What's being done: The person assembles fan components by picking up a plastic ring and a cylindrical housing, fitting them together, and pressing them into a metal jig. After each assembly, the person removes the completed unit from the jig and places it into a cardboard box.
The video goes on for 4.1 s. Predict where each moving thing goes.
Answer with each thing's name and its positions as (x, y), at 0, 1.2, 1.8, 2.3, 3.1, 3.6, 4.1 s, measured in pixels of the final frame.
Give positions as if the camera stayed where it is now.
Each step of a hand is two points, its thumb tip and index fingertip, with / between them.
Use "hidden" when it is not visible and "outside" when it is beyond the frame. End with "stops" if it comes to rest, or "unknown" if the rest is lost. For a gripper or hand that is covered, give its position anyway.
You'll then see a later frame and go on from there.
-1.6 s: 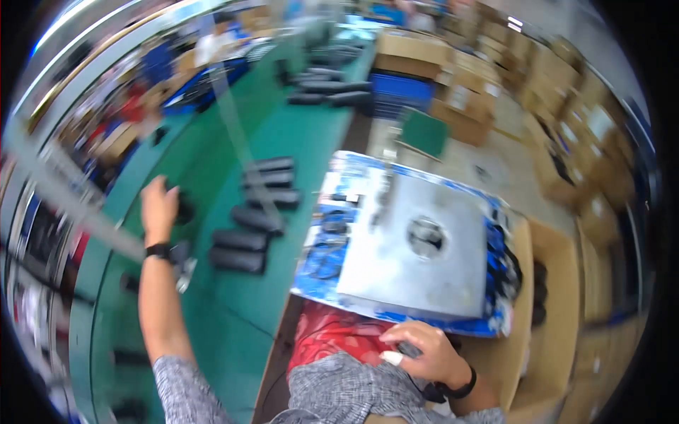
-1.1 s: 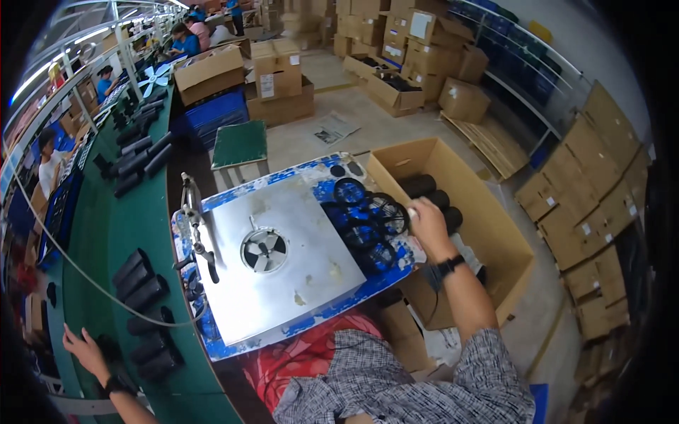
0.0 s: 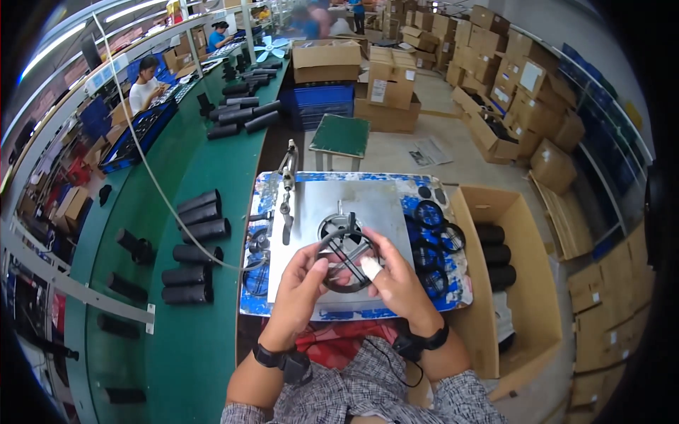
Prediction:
black plastic grille ring: (345, 260) (341, 227) (340, 231) stops
left hand: (331, 265)/(330, 244) (335, 233)/(321, 221) (328, 231)/(321, 223) (238, 215)/(245, 220) (333, 256)/(341, 241) (335, 257)/(341, 246) (222, 266)/(221, 257)
right hand: (370, 264)/(367, 230) (347, 238)/(363, 215) (349, 241)/(358, 212) (336, 256)/(354, 214) (350, 228)/(354, 211) (355, 223)/(351, 215) (386, 226)/(394, 223)

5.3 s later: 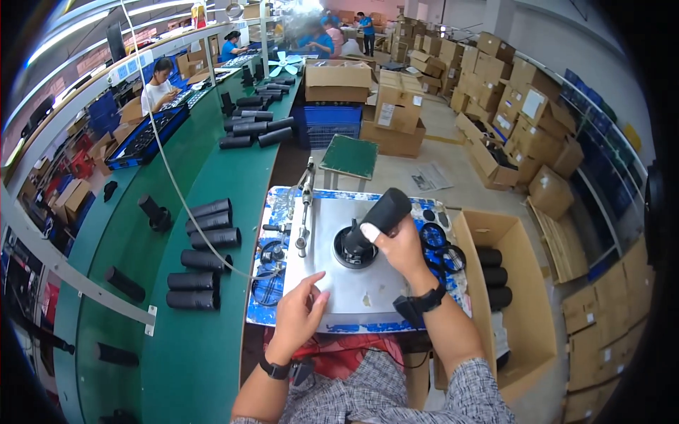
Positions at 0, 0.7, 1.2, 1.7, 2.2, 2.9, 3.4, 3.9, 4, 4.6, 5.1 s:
black plastic grille ring: (354, 247) (354, 247) (354, 247) (354, 247) (351, 250) (240, 346) (122, 360) (124, 356) (124, 355) (134, 338) (134, 338)
black cylindrical housing: (380, 218) (363, 227) (357, 226) (361, 230) (358, 232) (224, 380) (101, 358) (104, 354) (105, 353) (121, 332) (121, 332)
black plastic grille ring: hidden hidden hidden hidden hidden hidden hidden (448, 257) (449, 258) (352, 299) (345, 290)
left hand: (327, 296)/(322, 275) (290, 268)/(290, 258) (270, 225)/(267, 219) (275, 232)/(271, 222) (271, 232)/(266, 222) (298, 373)/(269, 349) (98, 351)/(86, 349) (151, 350)/(131, 344) (191, 356)/(176, 346) (341, 307)/(341, 291) (346, 294)/(340, 279)
right hand: (364, 231)/(376, 210) (349, 242)/(370, 219) (350, 246)/(358, 212) (350, 248)/(362, 219) (348, 247)/(362, 221) (289, 376)/(270, 350) (427, 294)/(429, 280) (456, 270)/(454, 266) (457, 272)/(455, 270) (353, 334)/(346, 317) (364, 290)/(365, 270)

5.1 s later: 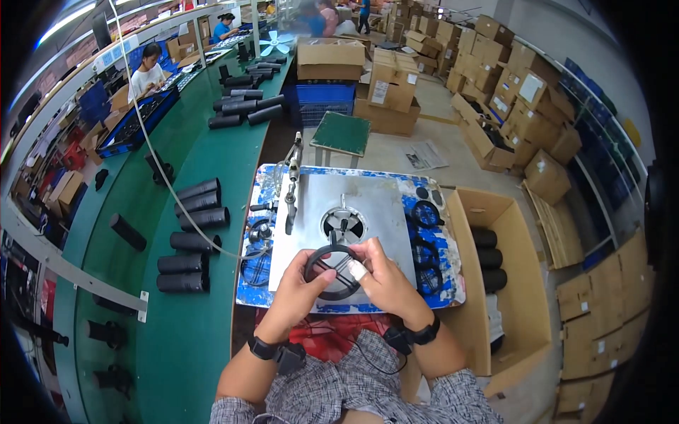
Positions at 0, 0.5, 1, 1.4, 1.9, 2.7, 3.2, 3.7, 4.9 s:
black plastic grille ring: (334, 271) (344, 226) (343, 224) (342, 224) (337, 225) (344, 227) (351, 226) (340, 228) (340, 228)
black cylindrical housing: (128, 232) (128, 232) (128, 232) (128, 232) (128, 232) (128, 232) (128, 232) (128, 232) (358, 216)
left hand: (335, 275)/(330, 260) (339, 232)/(326, 223) (336, 223)/(324, 211) (268, 216)/(265, 205) (237, 192)/(252, 208) (338, 249)/(341, 239) (342, 246)/(346, 236) (135, 202)/(129, 191) (294, 279)/(275, 244)
right hand: (354, 271)/(355, 250) (349, 237)/(364, 212) (356, 229)/(362, 201) (340, 243)/(357, 203) (332, 246)/(354, 207) (360, 221)/(358, 210) (362, 217)/(361, 209) (335, 294)/(345, 294) (335, 232)/(354, 198)

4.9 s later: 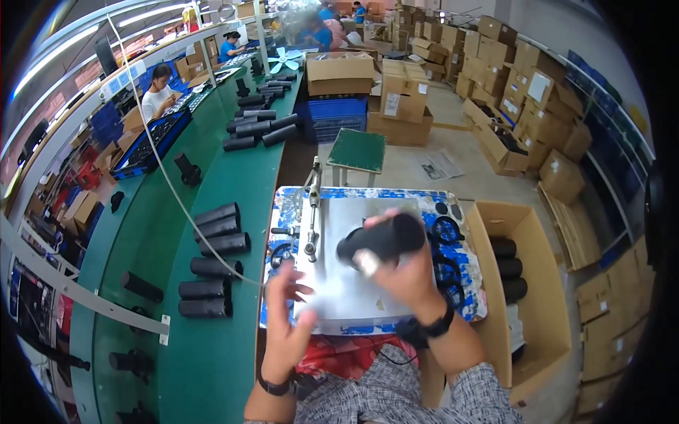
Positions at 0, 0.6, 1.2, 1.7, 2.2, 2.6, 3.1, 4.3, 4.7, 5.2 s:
black plastic grille ring: (363, 252) (363, 252) (363, 252) (363, 252) (347, 213) (181, 359) (132, 355) (138, 353) stops
black cylindrical housing: (382, 240) (371, 230) (369, 230) (370, 231) (470, 201) (167, 366) (117, 348) (125, 350) stops
black plastic grille ring: hidden hidden hidden hidden hidden hidden (461, 259) (449, 233) (323, 343) (347, 314)
left hand: (321, 306)/(301, 273) (336, 310)/(333, 291) (280, 233)/(279, 225) (281, 233)/(276, 222) (264, 344)/(247, 320) (168, 363)/(142, 357) (106, 348)/(94, 352) (168, 373)/(157, 367) (325, 348)/(323, 325) (348, 318)/(337, 297)
right hand: (361, 259)/(378, 225) (365, 246)/(380, 217) (361, 248)/(376, 215) (362, 253)/(372, 222) (453, 264)/(448, 139) (331, 366)/(323, 338) (475, 259)/(473, 250) (456, 268)/(454, 262) (354, 348)/(344, 336) (366, 311)/(361, 292)

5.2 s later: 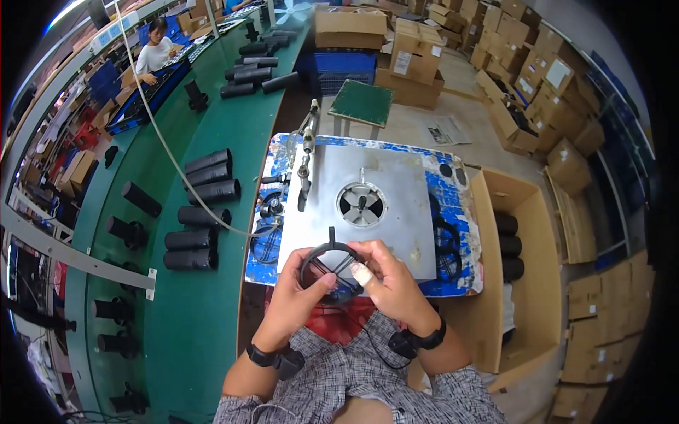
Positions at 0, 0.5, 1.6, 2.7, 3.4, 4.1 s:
black plastic grille ring: (333, 272) (355, 254) (357, 240) (361, 201) stops
left hand: (334, 277)/(324, 253) (331, 268)/(317, 244) (351, 243)/(338, 231) (281, 190)/(277, 175) (336, 229)/(347, 214) (355, 227)/(363, 216)
right hand: (354, 272)/(350, 249) (361, 274)/(361, 229) (364, 251)/(375, 216) (359, 226)/(375, 181) (363, 211)/(371, 176) (379, 194)/(375, 183)

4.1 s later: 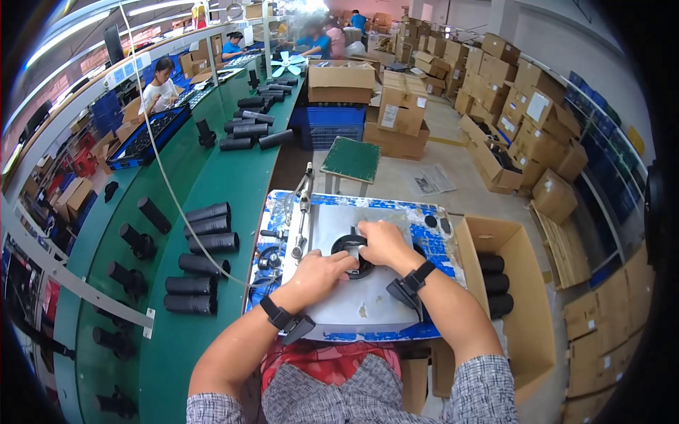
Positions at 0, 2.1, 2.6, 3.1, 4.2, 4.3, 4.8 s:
black plastic grille ring: (352, 257) (349, 258) (349, 258) (349, 258) (349, 258) (349, 258) (374, 215)
black cylindrical housing: (154, 215) (387, 229) (361, 235) (353, 237) (358, 239) (353, 238) (457, 227)
left hand: (345, 278)/(352, 268) (326, 306)/(317, 280) (324, 303)/(323, 290) (328, 305)/(329, 292) (275, 229)/(272, 225) (269, 229)/(266, 224) (255, 356)/(245, 336)
right hand: (367, 247)/(363, 237) (367, 253)/(377, 229) (343, 253)/(370, 229) (349, 255)/(363, 221) (346, 255)/(368, 231) (342, 255)/(363, 230) (408, 267)/(444, 184)

